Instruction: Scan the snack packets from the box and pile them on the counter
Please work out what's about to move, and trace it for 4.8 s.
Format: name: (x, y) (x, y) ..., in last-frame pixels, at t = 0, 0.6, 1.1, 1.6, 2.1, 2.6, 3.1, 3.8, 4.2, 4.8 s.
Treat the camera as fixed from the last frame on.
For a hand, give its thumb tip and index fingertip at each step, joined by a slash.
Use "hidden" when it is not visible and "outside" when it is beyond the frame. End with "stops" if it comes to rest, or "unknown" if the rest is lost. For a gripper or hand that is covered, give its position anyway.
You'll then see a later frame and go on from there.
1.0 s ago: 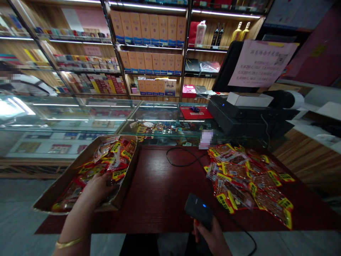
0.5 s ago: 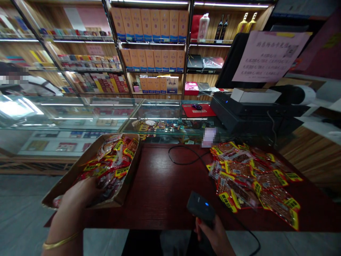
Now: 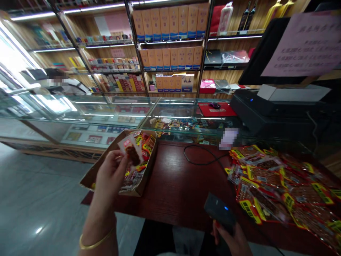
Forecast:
black handheld barcode scanner: (221, 213) (218, 210) (208, 212) (208, 215) (227, 211) (223, 213) (222, 212) (220, 211) stops
small clear snack packet: hidden (174, 176) (177, 175) (180, 177) (235, 167) hidden hidden hidden hidden hidden
right hand: (215, 220)/(213, 227) (212, 218)/(211, 226) (203, 222)/(206, 234) (205, 227)/(207, 234) (222, 218)/(215, 217) (218, 222)/(214, 223) unknown

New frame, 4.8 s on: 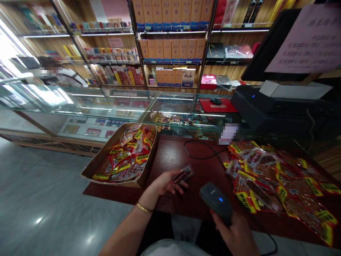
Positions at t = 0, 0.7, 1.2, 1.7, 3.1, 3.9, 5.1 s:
black handheld barcode scanner: (216, 201) (227, 199) (233, 204) (226, 201) (212, 209) (224, 199) (222, 200)
small clear snack packet: (182, 175) (236, 166) hidden hidden hidden hidden hidden
small clear snack packet: hidden hidden hidden (135, 166) (183, 171) (242, 157) hidden
left hand: (182, 170)/(187, 177) (232, 171)/(234, 161) (212, 160)/(214, 150) (135, 172)/(131, 166) (182, 172)/(184, 176) (246, 155)/(247, 157) (130, 163)/(125, 159)
right hand: (212, 212)/(212, 217) (222, 205)/(215, 204) (224, 210)/(218, 209) (219, 208)/(216, 209) (210, 221)/(206, 216) (220, 206)/(215, 205) (218, 208)/(213, 210)

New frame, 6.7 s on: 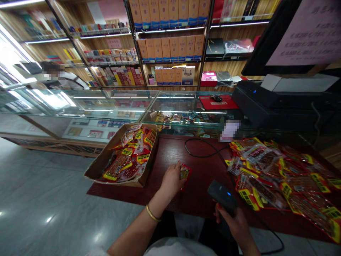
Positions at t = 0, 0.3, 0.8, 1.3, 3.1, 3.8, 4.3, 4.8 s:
black handheld barcode scanner: (223, 198) (216, 198) (217, 201) (216, 195) (241, 200) (238, 199) (236, 198) (227, 193)
small red snack packet: (184, 174) (180, 162) (178, 164) (181, 162) (267, 149) (282, 154) (271, 156) (271, 156)
yellow-ended red snack packet: hidden hidden hidden hidden (128, 166) (128, 166) (128, 166) (120, 164)
left hand: (184, 180)/(183, 164) (182, 164)/(182, 160) (180, 164)/(177, 160) (183, 164)/(181, 160) (277, 162)/(276, 148) (296, 176)/(293, 155) (227, 157)/(226, 141) (138, 164)/(135, 156)
right hand: (218, 206)/(215, 211) (212, 206)/(214, 218) (212, 211)/(213, 222) (211, 204)/(213, 215) (238, 208)/(227, 204) unknown

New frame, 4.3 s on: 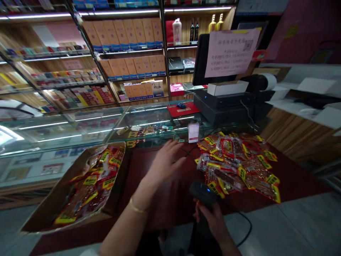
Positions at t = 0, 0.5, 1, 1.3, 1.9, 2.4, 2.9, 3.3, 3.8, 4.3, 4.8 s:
black handheld barcode scanner: (204, 195) (195, 194) (196, 195) (198, 195) (196, 195) (188, 207) (189, 211) (201, 197) (205, 197) (198, 198) (199, 199)
yellow-ended red snack packet: (77, 199) (72, 200) (67, 200) (76, 188) (153, 176) (161, 179) (163, 179) (180, 168) (225, 175) stops
left hand: (185, 159)/(184, 145) (106, 192)/(103, 183) (79, 192)/(84, 189) (87, 188)/(86, 174) (161, 175)/(163, 172) (162, 168)/(171, 172) (163, 169)/(171, 173) (178, 168)/(180, 165) (188, 159)/(191, 152) unknown
right hand: (198, 202)/(193, 203) (190, 200)/(190, 204) (192, 204)/(193, 202) (192, 204)/(192, 203) (190, 204)/(190, 203) (182, 219)/(186, 225) (185, 224)/(188, 232) (195, 204)/(192, 205) (199, 206)/(195, 205) (193, 207)/(191, 206) (193, 210)/(191, 208)

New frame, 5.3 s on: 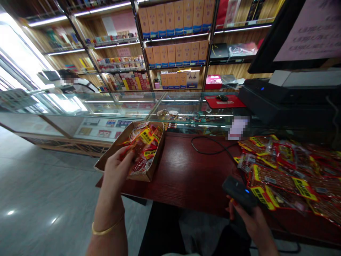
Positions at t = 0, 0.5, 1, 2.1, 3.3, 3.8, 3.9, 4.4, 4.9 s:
black handheld barcode scanner: (240, 194) (238, 194) (237, 193) (234, 202) (241, 198) (240, 196) (238, 193) (240, 193) (235, 192)
yellow-ended red snack packet: (140, 142) (202, 155) (197, 151) (199, 160) (265, 167) stops
small clear snack packet: hidden hidden hidden hidden hidden hidden hidden (198, 143) (201, 160)
left hand: (136, 153)/(136, 149) (197, 159)/(200, 153) (197, 165)/(195, 153) (198, 158)/(200, 158) unknown
right hand: (233, 201)/(229, 202) (231, 199)/(228, 206) (231, 199)/(226, 201) (226, 209)/(226, 216) (233, 206)/(231, 209) (233, 204)/(230, 210) (233, 202)/(229, 208) (233, 199)/(227, 200) (229, 199)/(226, 204)

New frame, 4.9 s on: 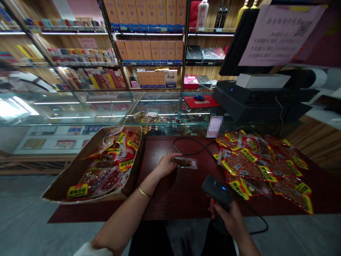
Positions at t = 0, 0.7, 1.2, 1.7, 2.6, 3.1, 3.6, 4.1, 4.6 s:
black handheld barcode scanner: (217, 192) (212, 191) (208, 195) (211, 197) (225, 192) (223, 192) (222, 195) stops
small clear snack packet: (184, 163) (180, 155) (184, 161) (186, 158) (226, 150) (250, 159) stops
small clear snack packet: hidden hidden hidden hidden hidden hidden hidden (118, 149) (113, 173)
left hand: (176, 166)/(183, 156) (180, 161)/(183, 155) (181, 156)/(183, 151) (181, 156)/(185, 150) (227, 145)/(227, 140) (143, 145)/(142, 137) (114, 169)/(115, 156) (123, 163)/(126, 146) (89, 191)/(99, 187)
right hand: (213, 200)/(211, 205) (207, 200)/(207, 205) (202, 206)/(205, 217) (205, 208)/(207, 220) (221, 201)/(213, 199) (219, 201)/(211, 199) (214, 204)/(210, 201) (212, 204)/(208, 203) (212, 204)/(209, 204)

